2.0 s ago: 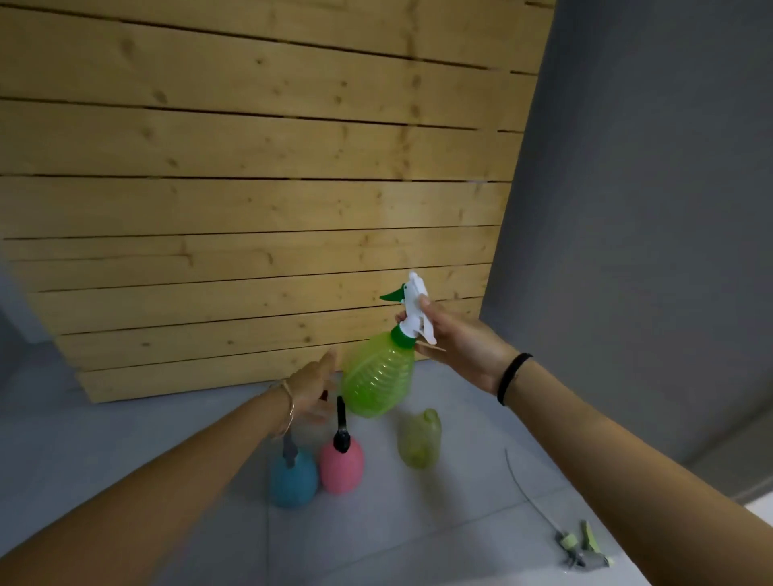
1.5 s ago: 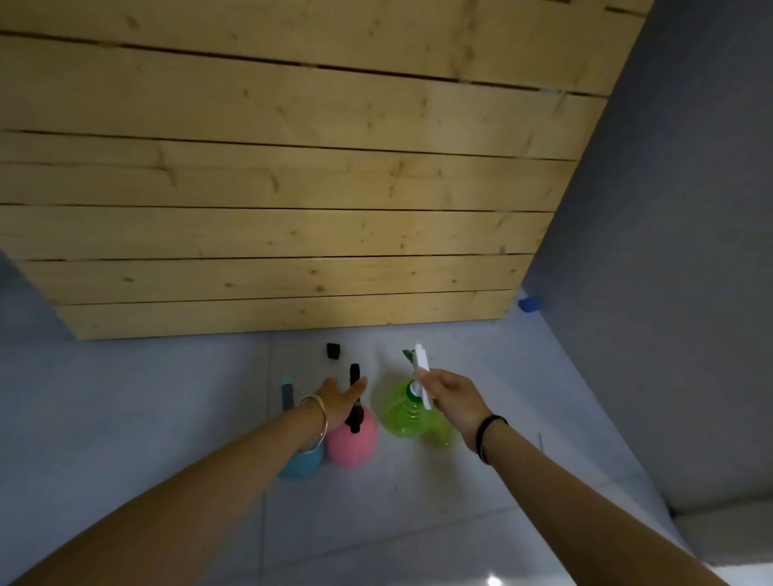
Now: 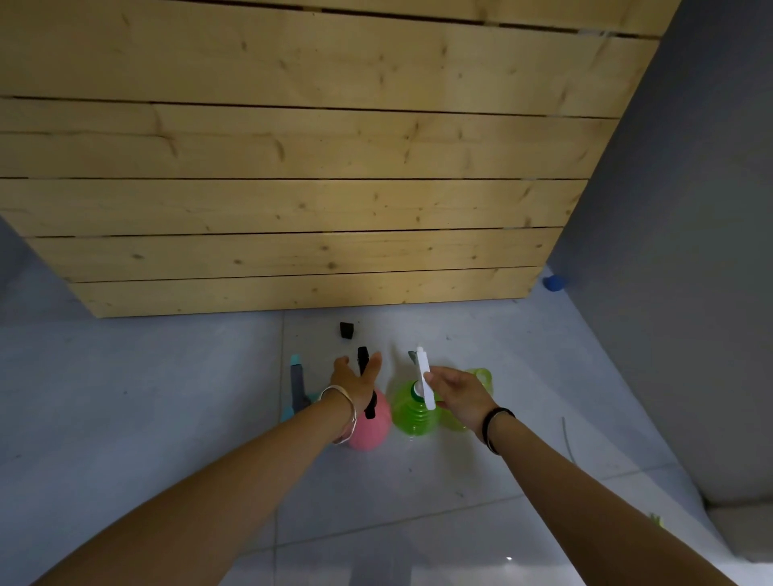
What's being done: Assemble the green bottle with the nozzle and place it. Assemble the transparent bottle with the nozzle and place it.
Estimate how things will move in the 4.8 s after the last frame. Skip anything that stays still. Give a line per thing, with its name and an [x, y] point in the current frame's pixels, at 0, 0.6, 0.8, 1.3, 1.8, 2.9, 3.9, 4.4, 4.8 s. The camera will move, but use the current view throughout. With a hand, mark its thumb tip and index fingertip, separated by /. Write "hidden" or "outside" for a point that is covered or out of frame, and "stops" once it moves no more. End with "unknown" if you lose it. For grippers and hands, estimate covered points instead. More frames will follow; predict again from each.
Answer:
transparent yellowish bottle: [460, 404] [460, 404] [465, 403] [566, 362] [585, 457] [615, 416] [561, 449] [542, 426] [502, 411]
gray and light green spray nozzle with tube: [655, 521] [655, 521] [655, 521] [655, 521] [655, 521] [728, 469] outside outside outside
left hand: [375, 353]/[346, 355] [382, 334]/[345, 332] [388, 326]/[351, 328] [581, 371]/[522, 304] [600, 493]/[568, 429] [630, 453]/[589, 388] [613, 524]/[512, 377] [584, 488]/[503, 366] [524, 465]/[470, 364]
right hand: [423, 374]/[416, 378] [468, 378]/[473, 361] [473, 385]/[478, 373] [603, 332]/[602, 322] [667, 499]/[680, 515] [702, 464]/[720, 471] outside outside outside

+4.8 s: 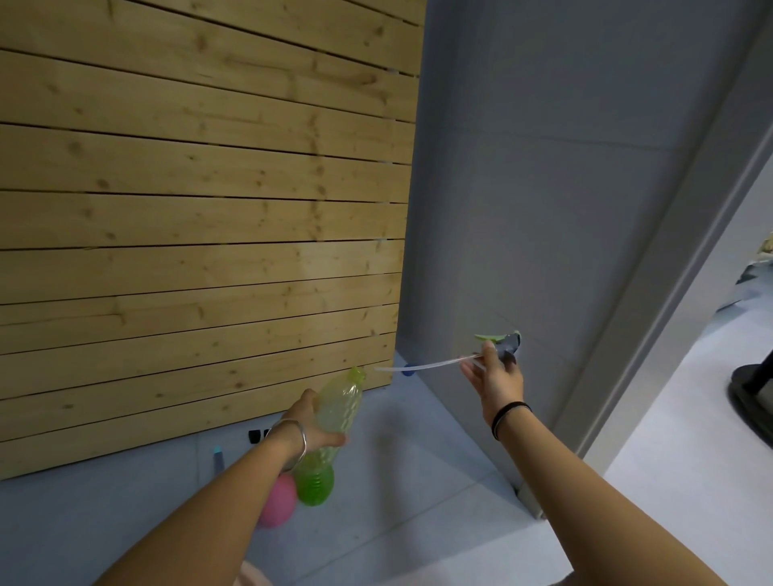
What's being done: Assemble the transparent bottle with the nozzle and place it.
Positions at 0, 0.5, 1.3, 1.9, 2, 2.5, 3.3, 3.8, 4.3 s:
transparent yellowish bottle: [333, 416] [361, 418] [381, 400] [390, 392] [390, 392] [384, 385] [382, 386] [384, 383] [385, 391]
gray and light green spray nozzle with tube: [502, 348] [460, 343] [421, 322] [407, 304] [410, 300] [407, 294] [407, 295] [414, 297] [422, 296]
left hand: [348, 440]/[322, 404] [371, 447]/[352, 400] [409, 410]/[389, 360] [419, 394]/[394, 315] [418, 394]/[394, 313] [411, 387]/[386, 307] [410, 387]/[386, 307] [414, 388]/[358, 305] [403, 359]/[402, 358]
right hand: [485, 342]/[484, 346] [441, 348]/[438, 351] [407, 344]/[404, 337] [400, 317]/[384, 325] [391, 319]/[386, 322] [388, 314]/[378, 315] [394, 306]/[375, 305] [390, 311]/[378, 314] [400, 307]/[388, 314]

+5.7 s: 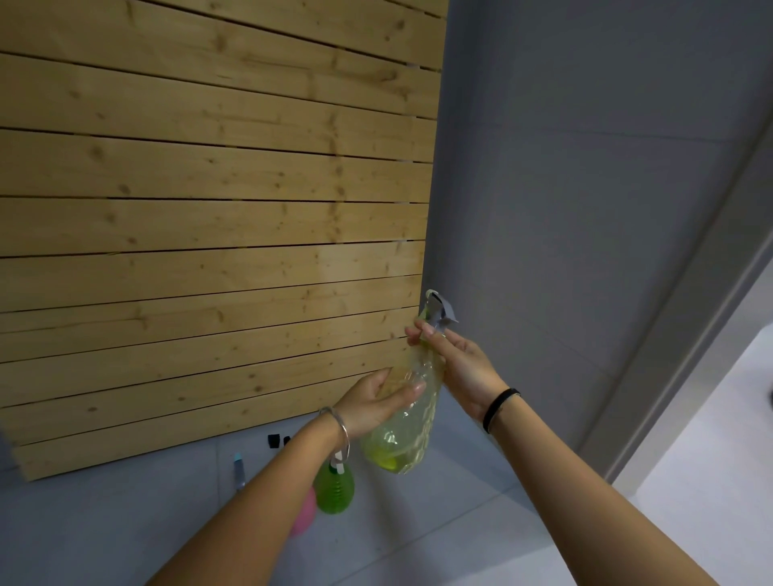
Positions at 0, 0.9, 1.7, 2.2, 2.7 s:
transparent yellowish bottle: [407, 411] [385, 407] [372, 455] [366, 456] [366, 460]
gray and light green spray nozzle with tube: [436, 312] [405, 335] [379, 421] [372, 423] [373, 422]
left hand: [423, 380]/[425, 378] [400, 403]/[388, 376] [343, 432]/[317, 437] [341, 441]/[317, 443] [339, 438]/[315, 440]
right hand: [420, 327]/[408, 328] [406, 318]/[386, 343] [378, 423]/[383, 437] [370, 425]/[373, 441] [368, 431]/[370, 433]

